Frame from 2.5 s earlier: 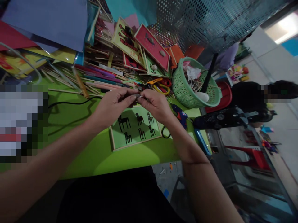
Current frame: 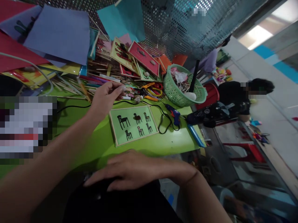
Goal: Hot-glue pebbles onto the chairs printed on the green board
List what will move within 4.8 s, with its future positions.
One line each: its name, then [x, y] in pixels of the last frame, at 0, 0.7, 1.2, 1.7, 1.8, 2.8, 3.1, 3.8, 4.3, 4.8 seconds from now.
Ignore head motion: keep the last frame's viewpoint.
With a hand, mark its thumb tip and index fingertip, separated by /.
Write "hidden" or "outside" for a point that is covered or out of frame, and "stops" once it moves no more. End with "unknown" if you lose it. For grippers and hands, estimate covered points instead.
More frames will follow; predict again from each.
blue hot glue gun: [173, 113] [173, 113] [173, 112] [173, 112] [174, 113] [156, 96] [157, 100] stops
round grey pebble: [123, 88] [114, 80] [115, 81] [121, 86] [122, 86] [129, 95] stops
left hand: [124, 88]/[124, 89] [117, 80]/[115, 79] [117, 84]/[118, 79] [125, 92]/[125, 83] [124, 92]/[125, 83] [133, 99]/[133, 93] [135, 100]/[133, 95] stops
right hand: [106, 191]/[99, 186] [126, 103]/[122, 101] [153, 98]/[151, 93] [175, 116]/[180, 116] [174, 116]/[180, 115] [156, 103]/[151, 105] [155, 107]/[151, 110] [152, 108]/[151, 112] stops

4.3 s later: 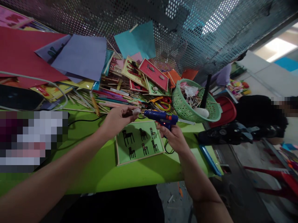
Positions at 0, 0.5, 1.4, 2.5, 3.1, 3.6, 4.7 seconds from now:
blue hot glue gun: [162, 117] [163, 117] [163, 118] [165, 117] [171, 116] [183, 114] [197, 115]
round grey pebble: [136, 111] [136, 112] [137, 112] [136, 112] [137, 110] [135, 115] [129, 133]
left hand: [142, 117]/[140, 111] [143, 118]/[140, 112] [144, 117]/[140, 111] [144, 117]/[141, 111] [144, 114]/[142, 109] [141, 121]/[139, 114] [130, 137]/[132, 134]
right hand: [159, 126]/[160, 130] [159, 126]/[160, 129] [158, 127]/[158, 128] [160, 126]/[160, 127] [165, 124]/[163, 128] [178, 120]/[171, 123] [185, 118]/[178, 121]

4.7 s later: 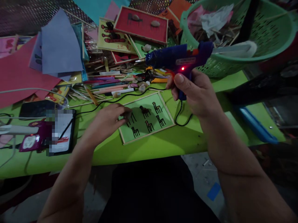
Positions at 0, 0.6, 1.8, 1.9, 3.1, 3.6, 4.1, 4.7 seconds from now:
blue hot glue gun: [179, 60] [178, 61] [178, 60] [178, 60] [180, 57] [189, 82] [181, 89] [172, 92]
small beige pebble: hidden hidden hidden hidden hidden [109, 93] [124, 86] [125, 90]
left hand: [126, 119]/[130, 115] [126, 118]/[129, 115] [128, 116]/[130, 115] [128, 116]/[130, 115] [117, 95]/[114, 92] [116, 93]/[114, 92] [125, 89]/[124, 86] [123, 92]/[125, 92]
right hand: [175, 74]/[172, 83] [174, 75]/[171, 83] [173, 74]/[172, 83] [174, 74]/[173, 82] [180, 70]/[181, 74] [189, 87]/[191, 91] [185, 81]/[187, 84] [128, 96]/[124, 89]

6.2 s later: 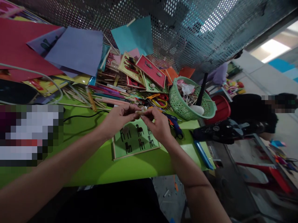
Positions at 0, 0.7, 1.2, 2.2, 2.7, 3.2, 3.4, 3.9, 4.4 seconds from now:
right hand: [142, 116]/[143, 116] [142, 117]/[144, 123] [144, 117]/[146, 124] [142, 116]/[145, 122] [144, 116]/[146, 122] [145, 115]/[147, 122] stops

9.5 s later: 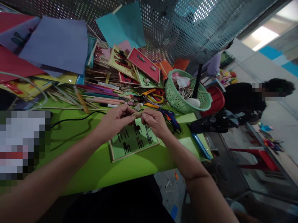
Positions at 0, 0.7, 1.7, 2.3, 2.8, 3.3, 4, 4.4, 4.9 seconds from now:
small beige pebble: [137, 115] [137, 115] [136, 109] [136, 109] [136, 109] [135, 110] [127, 104] [122, 104] [125, 106]
left hand: [139, 116]/[136, 116] [142, 117]/[136, 117] [138, 112]/[135, 111] [138, 115]/[132, 111] [139, 115]/[132, 112] [139, 114]/[135, 110] [128, 106]/[126, 108] [125, 106]/[122, 108] [125, 107]/[125, 108]
right hand: [143, 115]/[145, 124] [143, 115]/[143, 120] [145, 113]/[142, 111] [138, 113]/[139, 113] [139, 112]/[140, 114] [145, 110]/[144, 109] [204, 186]/[201, 173] [185, 128]/[182, 125] [171, 121]/[173, 119]

